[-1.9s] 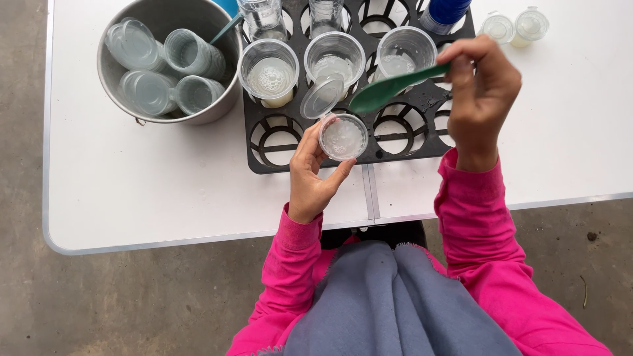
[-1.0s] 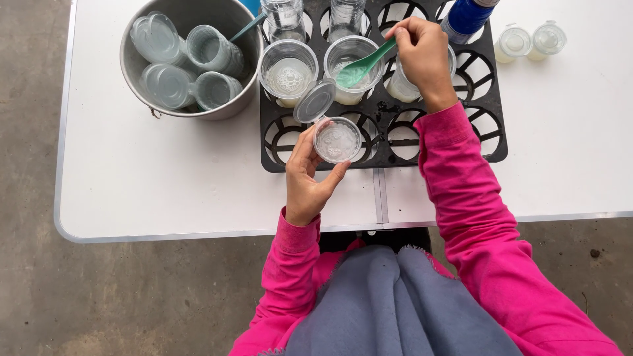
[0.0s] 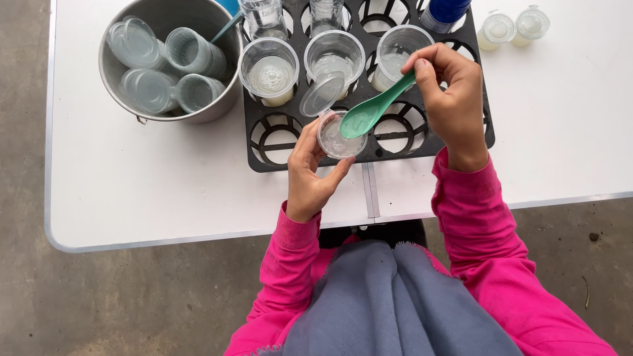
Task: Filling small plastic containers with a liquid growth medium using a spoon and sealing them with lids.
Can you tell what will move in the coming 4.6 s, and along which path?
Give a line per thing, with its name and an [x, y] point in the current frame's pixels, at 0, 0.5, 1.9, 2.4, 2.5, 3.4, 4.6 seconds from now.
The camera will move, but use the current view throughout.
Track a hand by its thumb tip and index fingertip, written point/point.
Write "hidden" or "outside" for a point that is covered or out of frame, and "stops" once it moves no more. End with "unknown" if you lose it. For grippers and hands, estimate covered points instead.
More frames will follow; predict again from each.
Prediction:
green plastic spoon: [374, 109] [376, 105] [379, 101] [387, 100] stops
small clear lidded container: [342, 135] [344, 137] [340, 143] [358, 148] [364, 150] [370, 155] [365, 162]
left hand: [353, 157]/[333, 116] [355, 157]/[335, 117] [352, 163]/[327, 124] [369, 170]/[352, 127] [373, 173]/[358, 129] [380, 177]/[361, 134] [357, 168]/[356, 143]
right hand: [419, 60]/[406, 75] [439, 71]/[421, 79] [420, 87]/[412, 86] [465, 83]/[451, 64] [444, 106]/[425, 60] [379, 155]/[372, 137] [373, 163]/[365, 144]

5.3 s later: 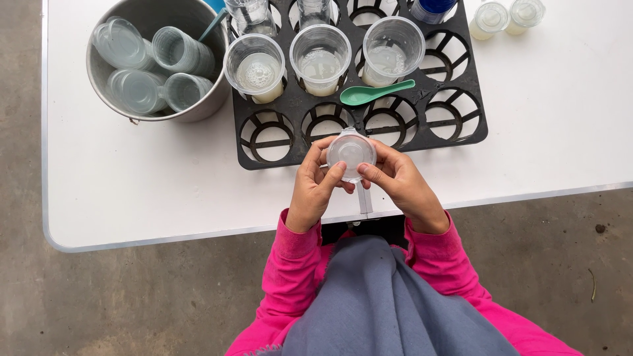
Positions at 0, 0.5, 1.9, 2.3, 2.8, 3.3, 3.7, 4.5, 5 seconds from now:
left hand: [342, 162]/[341, 137] [344, 169]/[346, 143] [344, 164]/[337, 150] [346, 164]/[331, 140] [348, 165]/[336, 139] [341, 159]/[334, 136] [338, 158]/[324, 141] [333, 158]/[336, 151] [342, 163]/[338, 148]
right hand: [359, 164]/[352, 138] [370, 152]/[352, 154] [373, 145]/[359, 138] [368, 153]/[355, 150] [365, 154]/[352, 140] [361, 160]/[349, 154] [348, 167]/[350, 129] [367, 160]/[353, 164] [371, 154]/[358, 158]

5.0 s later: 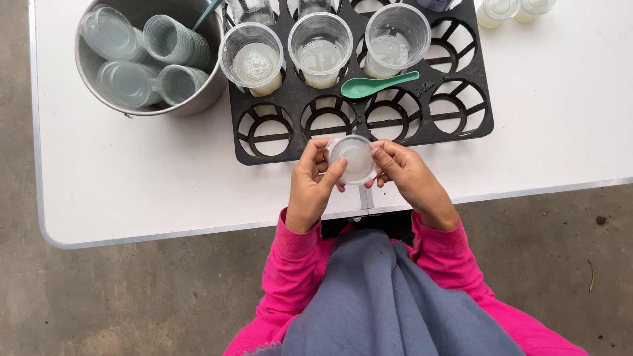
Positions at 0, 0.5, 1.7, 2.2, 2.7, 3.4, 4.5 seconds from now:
small clear lidded container: [352, 160] [357, 176] [475, 103] [524, 55] [530, 40] [537, 39] [520, 33]
left hand: [343, 159]/[339, 143] [344, 165]/[349, 160] [370, 176]/[374, 169] [380, 182]/[389, 183] [375, 183]/[386, 182] [376, 182]/[387, 180] [165, 143]/[171, 130]
right hand: [373, 149]/[360, 153] [369, 156]/[359, 165] [492, 109]/[488, 98] [537, 52]/[533, 54] [544, 36]/[547, 33] [523, 45]/[560, 24] [194, 76]/[190, 81]

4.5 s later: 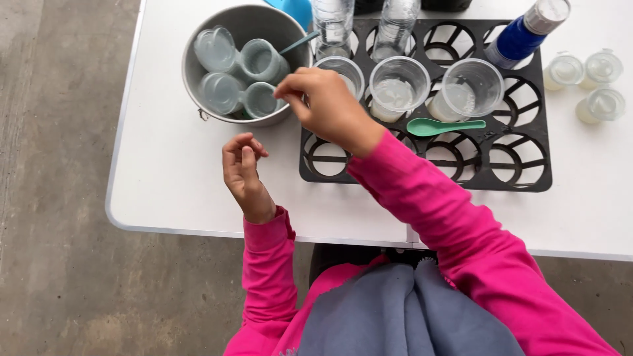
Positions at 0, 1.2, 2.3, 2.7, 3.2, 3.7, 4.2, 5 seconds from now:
stack of clear lidded containers: [251, 98] [251, 98] [246, 90] [244, 88] [245, 87] [241, 60] [303, 143] [348, 161]
left hand: [244, 147]/[250, 136] [246, 125]/[245, 116] [245, 125]/[246, 117] [246, 124]/[246, 117] [248, 125]/[248, 116] [242, 128]/[237, 115] [344, 179]/[315, 135] [379, 187]/[363, 165]
right hand: [284, 93]/[279, 97] [277, 85]/[266, 70] [275, 77]/[275, 76] [278, 74]/[272, 74] [271, 73]/[269, 74] [274, 56]/[275, 59] [326, 139]/[330, 134] [359, 151]/[369, 145]

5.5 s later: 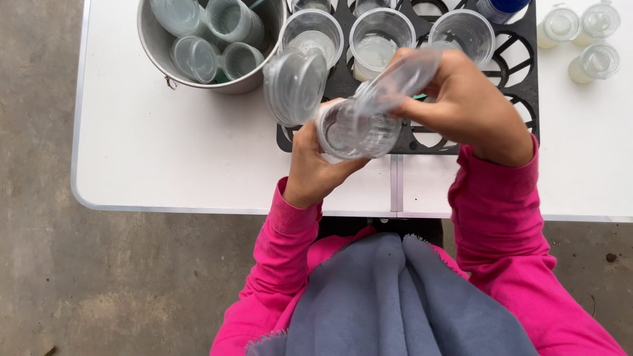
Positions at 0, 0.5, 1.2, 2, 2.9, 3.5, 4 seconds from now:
green plastic spoon: [419, 97] [419, 97] [419, 97] [419, 97] [419, 97] [426, 98] [426, 43]
stack of clear lidded containers: [326, 117] [261, 93] [210, 32] [229, 50] stops
small clear lidded container: [372, 125] [451, 141] [423, 194] [419, 185] [391, 165] [372, 153] [361, 152]
left hand: [373, 154]/[348, 105] [313, 115]/[262, 83] [239, 47]/[205, 30] [273, 76]/[223, 59] [367, 158]/[394, 145] [350, 153]/[366, 133] [342, 153]/[353, 131]
right hand: [378, 100]/[383, 100] [454, 126]/[460, 121] [430, 185]/[427, 177] [426, 174]/[431, 177] [462, 92]/[470, 85] [459, 96]/[457, 96] [469, 22]/[463, 23]

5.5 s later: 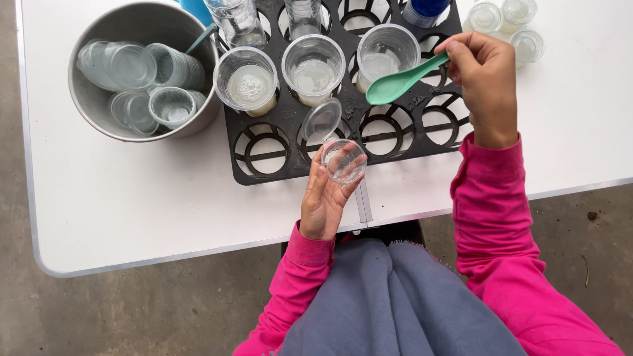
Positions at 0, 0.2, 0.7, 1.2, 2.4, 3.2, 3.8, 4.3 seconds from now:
green plastic spoon: [405, 80] [393, 114] [376, 142] [416, 45] [393, 100] [380, 138] [389, 62] [397, 60]
right hand: [450, 44]/[436, 52] [436, 71]/[423, 83] [418, 122]/[408, 128] [471, 20]/[456, 25] [438, 55]/[424, 65] [438, 119]/[424, 126] [419, 33]/[407, 39] [442, 26]/[426, 35]

